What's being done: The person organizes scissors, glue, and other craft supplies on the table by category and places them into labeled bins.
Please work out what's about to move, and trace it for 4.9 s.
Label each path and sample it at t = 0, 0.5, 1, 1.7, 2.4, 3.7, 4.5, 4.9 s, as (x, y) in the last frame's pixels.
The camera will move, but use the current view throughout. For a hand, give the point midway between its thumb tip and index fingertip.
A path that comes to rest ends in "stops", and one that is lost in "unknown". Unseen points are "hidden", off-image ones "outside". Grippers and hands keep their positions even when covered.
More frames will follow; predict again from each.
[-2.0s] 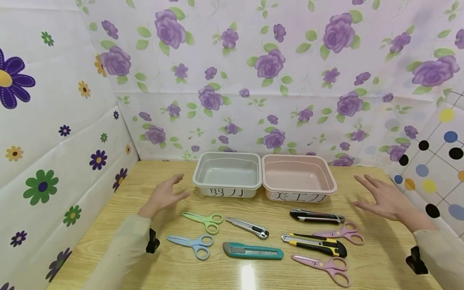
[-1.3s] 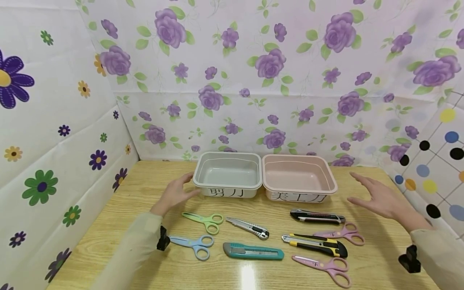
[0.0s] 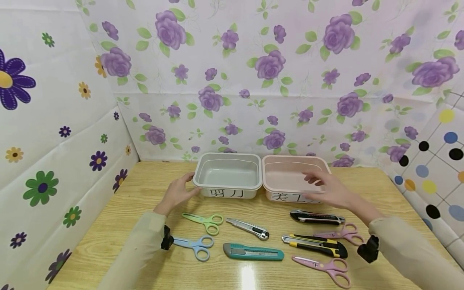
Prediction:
right hand: (298, 181) (279, 186) (261, 190) (242, 199) (224, 209) (211, 217) (211, 219) (213, 214)

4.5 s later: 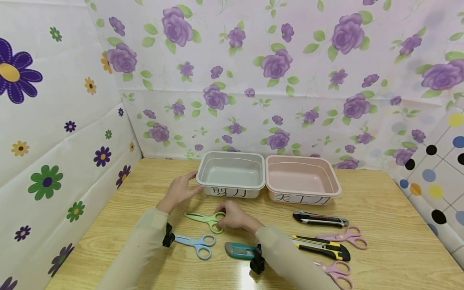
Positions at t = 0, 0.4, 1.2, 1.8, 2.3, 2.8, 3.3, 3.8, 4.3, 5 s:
green scissors: (208, 220) (210, 217) (224, 209) (243, 192) (248, 179) (246, 173) (243, 173) (242, 176) (241, 178) (240, 179)
right hand: (214, 218) (215, 213) (227, 204) (244, 188) (250, 176) (248, 169) (245, 168) (243, 170) stops

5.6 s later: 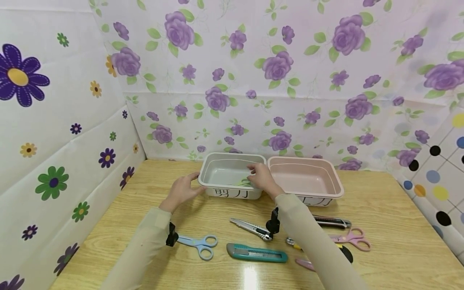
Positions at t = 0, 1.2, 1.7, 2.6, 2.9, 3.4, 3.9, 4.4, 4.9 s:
right hand: (245, 170) (234, 177) (226, 195) (215, 223) (213, 227) (210, 231) (205, 237) (204, 242) (207, 243)

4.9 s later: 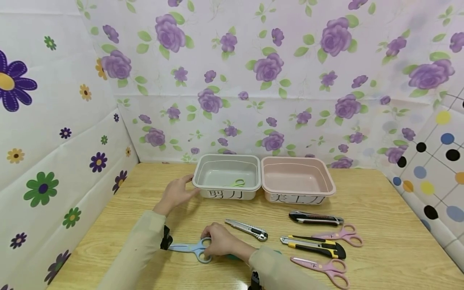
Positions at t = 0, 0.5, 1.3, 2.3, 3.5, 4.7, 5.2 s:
blue scissors: (194, 249) (196, 245) (204, 238) (220, 225) (232, 197) (242, 179) (241, 177)
right hand: (202, 245) (204, 242) (209, 234) (225, 222) (235, 194) (245, 176) (244, 172)

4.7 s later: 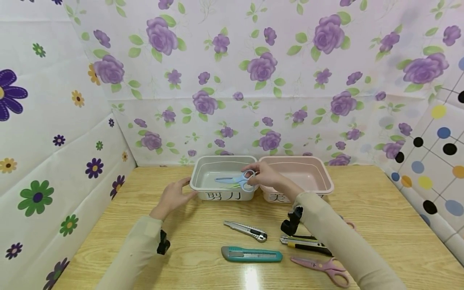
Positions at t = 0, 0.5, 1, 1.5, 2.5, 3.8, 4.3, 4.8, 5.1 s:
blue scissors: (239, 180) (238, 178) (236, 178) (237, 179) (233, 181) (230, 187) stops
right hand: (242, 177) (241, 173) (240, 173) (239, 173) (236, 171) (254, 179) (271, 203) (291, 227) (301, 235)

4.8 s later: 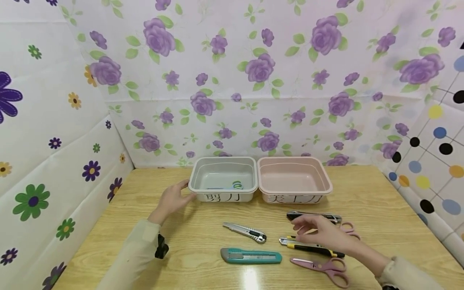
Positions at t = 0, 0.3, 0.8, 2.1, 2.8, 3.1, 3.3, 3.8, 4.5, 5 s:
pink scissors: (323, 268) (323, 268) (323, 268) (323, 268) (323, 268) (322, 271) (322, 270) (322, 257) (305, 226) (289, 203)
right hand: (290, 227) (301, 236) (322, 243) (328, 262) (327, 270) (325, 272) (324, 271) (326, 258) (310, 227) (296, 203)

